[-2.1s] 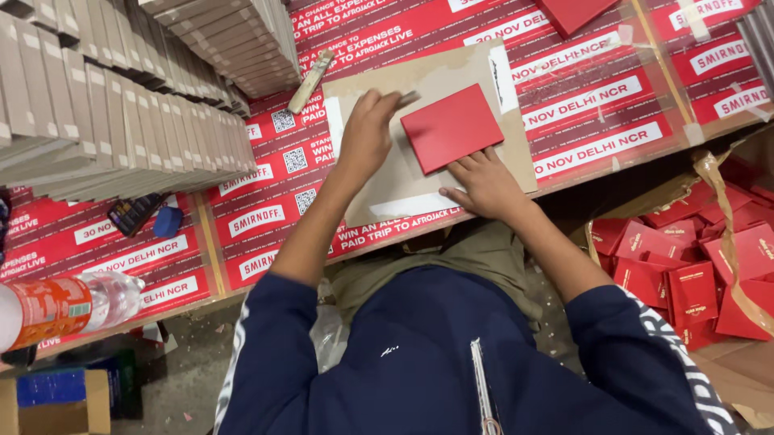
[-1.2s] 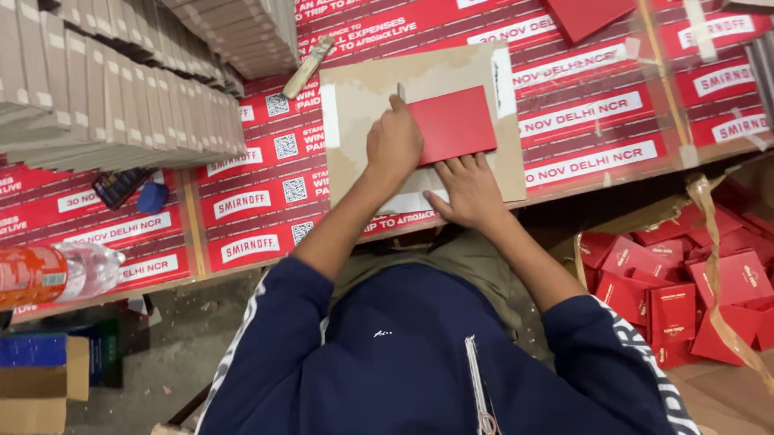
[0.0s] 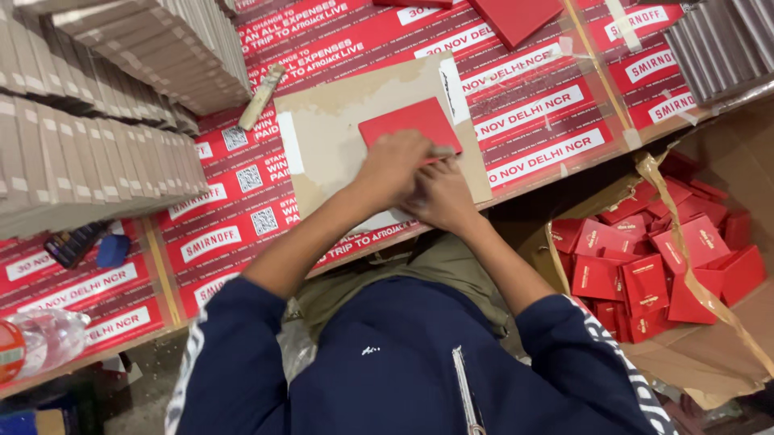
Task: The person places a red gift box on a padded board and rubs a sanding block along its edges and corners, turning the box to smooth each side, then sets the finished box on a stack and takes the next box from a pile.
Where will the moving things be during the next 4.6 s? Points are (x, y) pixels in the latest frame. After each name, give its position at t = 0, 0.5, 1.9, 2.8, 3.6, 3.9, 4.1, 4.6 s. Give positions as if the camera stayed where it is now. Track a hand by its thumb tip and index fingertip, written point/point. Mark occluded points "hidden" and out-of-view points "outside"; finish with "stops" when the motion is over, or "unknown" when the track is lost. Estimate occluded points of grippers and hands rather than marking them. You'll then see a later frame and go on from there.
red gift box: (409, 135) (425, 134) (410, 152) (404, 169) (404, 175) (408, 174) (418, 179) (414, 183)
flat grey sanding tool: (443, 153) (454, 126) (359, 86) (435, 179) (440, 193) (376, 117) (370, 120) (407, 189)
left hand: (414, 171)/(427, 152) (441, 152)/(455, 110) (365, 98)/(373, 89) (424, 189)/(430, 164) (433, 210)/(429, 196) (377, 129)/(372, 117) (361, 129)/(360, 119) (397, 194)/(407, 184)
right hand: (406, 204)/(409, 173) (435, 164)/(435, 160) (419, 176)/(419, 170) (427, 207)/(425, 186) (408, 209)/(412, 173) (412, 195)/(421, 171) (441, 169)/(480, 138) (416, 237)/(444, 160)

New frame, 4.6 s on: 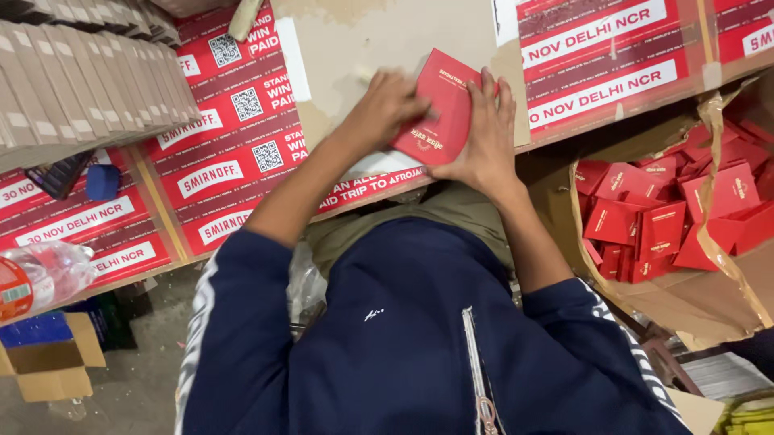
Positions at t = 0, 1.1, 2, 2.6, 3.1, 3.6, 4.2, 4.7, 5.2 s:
red gift box: (439, 109) (445, 73) (635, 117) hidden hidden (650, 231) stops
red gift box: outside outside outside outside outside (458, 78) (457, 76) (457, 75) (456, 39)
flat grey sanding tool: (426, 112) (383, 95) (384, 128) (385, 125) (389, 125) (430, 124) (439, 35) (424, 136) (415, 50)
left hand: (414, 117)/(426, 106) (374, 114)/(389, 95) (372, 140)/(382, 119) (376, 142)/(381, 118) (378, 138)/(378, 121) (409, 129)/(427, 113) (423, 47)/(432, 39) (411, 141)/(425, 133) (407, 70)/(417, 47)
right hand: (431, 168)/(473, 79) (410, 155)/(429, 132) (611, 153)/(624, 160) outside outside (467, 87)/(484, 81) (462, 83)/(478, 73) (472, 70)/(480, 70) (472, 49)/(471, 51)

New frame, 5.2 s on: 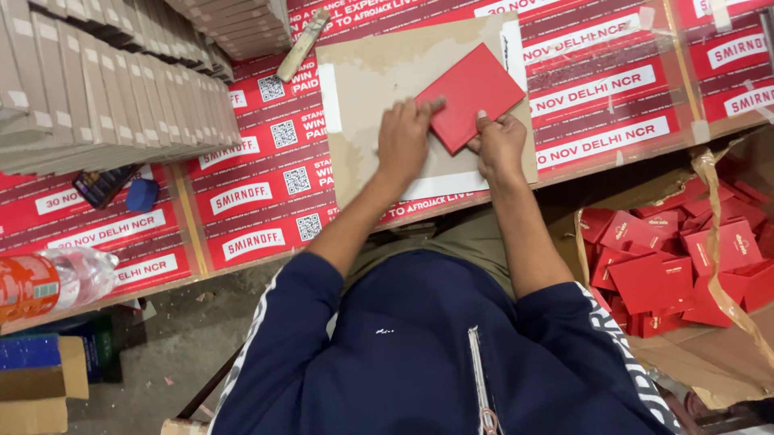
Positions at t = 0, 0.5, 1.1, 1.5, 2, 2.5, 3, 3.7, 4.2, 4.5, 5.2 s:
red gift box: (469, 98) (470, 94) (438, 120) (420, 118) (417, 128) (415, 124) (460, 90) (418, 100) (409, 113) (410, 103) (431, 106)
flat grey sanding tool: (433, 105) (432, 107) (431, 62) (457, 70) (469, 79) (434, 147) (359, 106) (405, 44) (397, 63) (439, 127) (404, 127)
left hand: (425, 122)/(435, 103) (427, 116)/(436, 101) (428, 82)/(422, 72) (452, 93)/(452, 81) (455, 89)/(464, 80) (426, 163)/(437, 151) (359, 123)/(354, 98) (380, 70)/(401, 34) (372, 95)/(390, 57) (405, 157)/(437, 119) (391, 150)/(408, 136)
right hand: (482, 108)/(481, 110) (482, 104)/(479, 104) (437, 139)/(442, 127) (432, 143)/(438, 128) (444, 130)/(433, 126) (501, 102)/(434, 128) (448, 143)/(461, 116) (430, 146)/(431, 144) (427, 150)/(426, 154) (431, 150)/(431, 156) (441, 145)/(446, 144)

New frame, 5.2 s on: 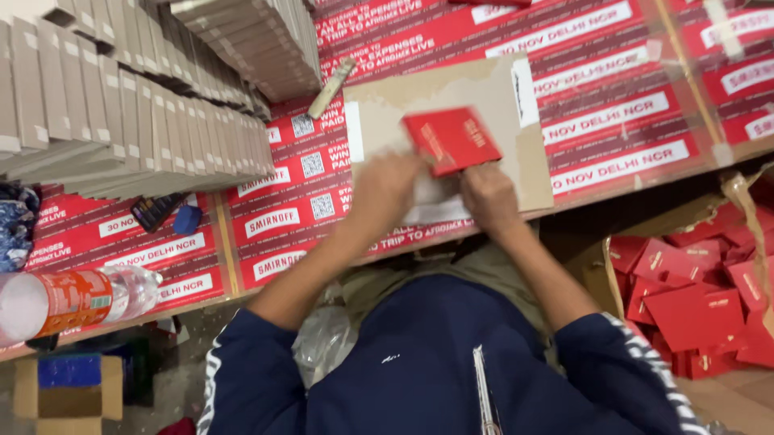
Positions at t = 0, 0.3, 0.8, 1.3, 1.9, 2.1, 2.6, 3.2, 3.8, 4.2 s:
red gift box: (451, 140) (479, 141) (475, 147) (457, 150) (455, 145) (450, 145) (445, 144) (440, 155) (455, 145) (452, 172)
flat grey sanding tool: (424, 160) (432, 107) (449, 199) (417, 113) (555, 140) (506, 112) (489, 154) (474, 171) (382, 162) (436, 168)
left hand: (412, 181)/(427, 168) (413, 114)/(427, 103) (430, 203)/(447, 191) (422, 126)/(417, 125) (534, 156)/(543, 143) (498, 123)/(503, 112) (481, 162)/(496, 153) (460, 173)/(474, 164) (380, 177)/(389, 162) (442, 199)/(452, 135)
right hand: (461, 176)/(466, 176) (451, 196)/(474, 171) (460, 201)/(470, 179) (425, 204)/(445, 183) (431, 198)/(446, 173) (434, 209)/(445, 189) (430, 208)/(440, 177) (458, 217)/(454, 187) (479, 174)/(486, 154) (475, 186)/(465, 180)

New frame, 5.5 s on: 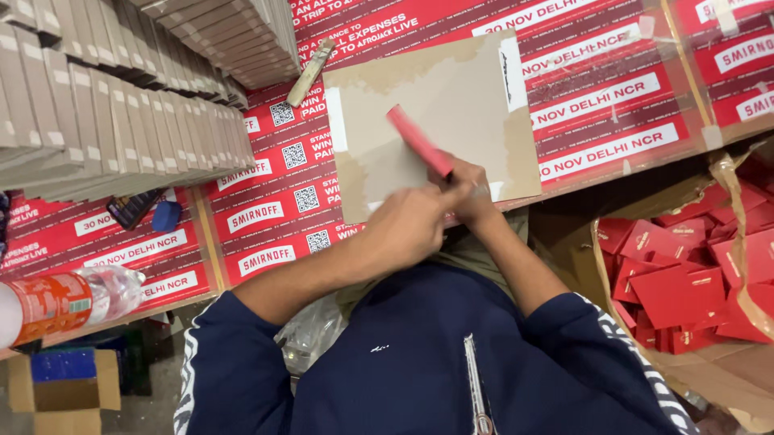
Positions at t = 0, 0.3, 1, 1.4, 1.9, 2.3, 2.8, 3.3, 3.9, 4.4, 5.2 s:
red gift box: (421, 143) (430, 140) (430, 133) (427, 147) (418, 147) (421, 154) (423, 150) (407, 137) (427, 149) (444, 158) (436, 166)
flat grey sanding tool: (461, 190) (406, 100) (373, 89) (382, 105) (473, 168) (375, 77) (445, 145) (416, 132) (379, 90) (464, 174) (387, 219)
left hand: (437, 217)/(466, 176) (389, 145)/(406, 91) (375, 94)/(371, 112) (406, 123)/(394, 142) (458, 183)/(475, 150) (362, 108)/(379, 70) (428, 187)/(447, 138) (426, 152)/(429, 139) (378, 108)/(380, 77) (437, 200)/(458, 169) (378, 228)/(389, 217)
right hand: (433, 174)/(432, 166) (431, 164)/(438, 162) (429, 167)/(436, 158) (427, 198)/(463, 130) (437, 187)/(440, 163) (427, 173)/(436, 153) (435, 173)/(439, 149) (430, 190)/(435, 156) (427, 166)/(434, 142) (457, 147)/(511, 108) (440, 218)/(447, 131)

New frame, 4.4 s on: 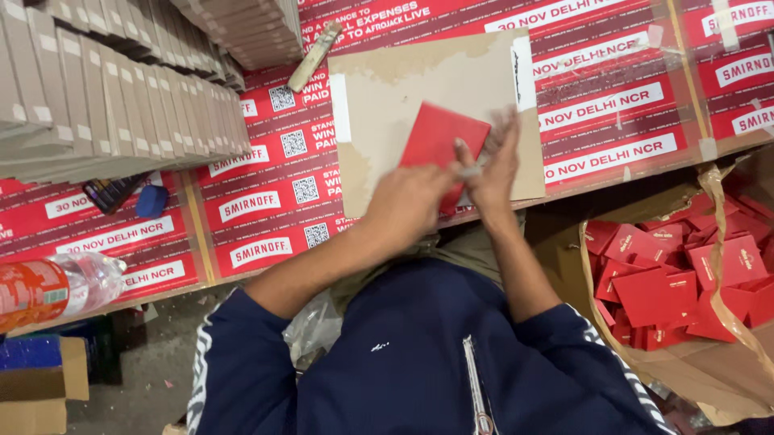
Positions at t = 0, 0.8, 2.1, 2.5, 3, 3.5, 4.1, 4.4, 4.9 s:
flat grey sanding tool: (466, 170) (381, 211) (436, 36) (451, 58) (451, 68) (447, 74) (450, 77) (452, 62) (460, 65)
left hand: (436, 195)/(460, 165) (371, 220)/(383, 209) (423, 58)/(430, 37) (441, 72)/(443, 57) (438, 85)/(439, 69) (434, 93)/(435, 75) (436, 93)/(438, 76) (471, 93)/(454, 62) (448, 88)/(448, 69)
right hand: (456, 142)/(512, 106) (435, 212)/(448, 125) outside/(584, 412) (621, 339)/(498, 248) (537, 220)/(464, 164) (478, 147)/(441, 105) (425, 120)/(429, 92) (433, 2)/outside unknown

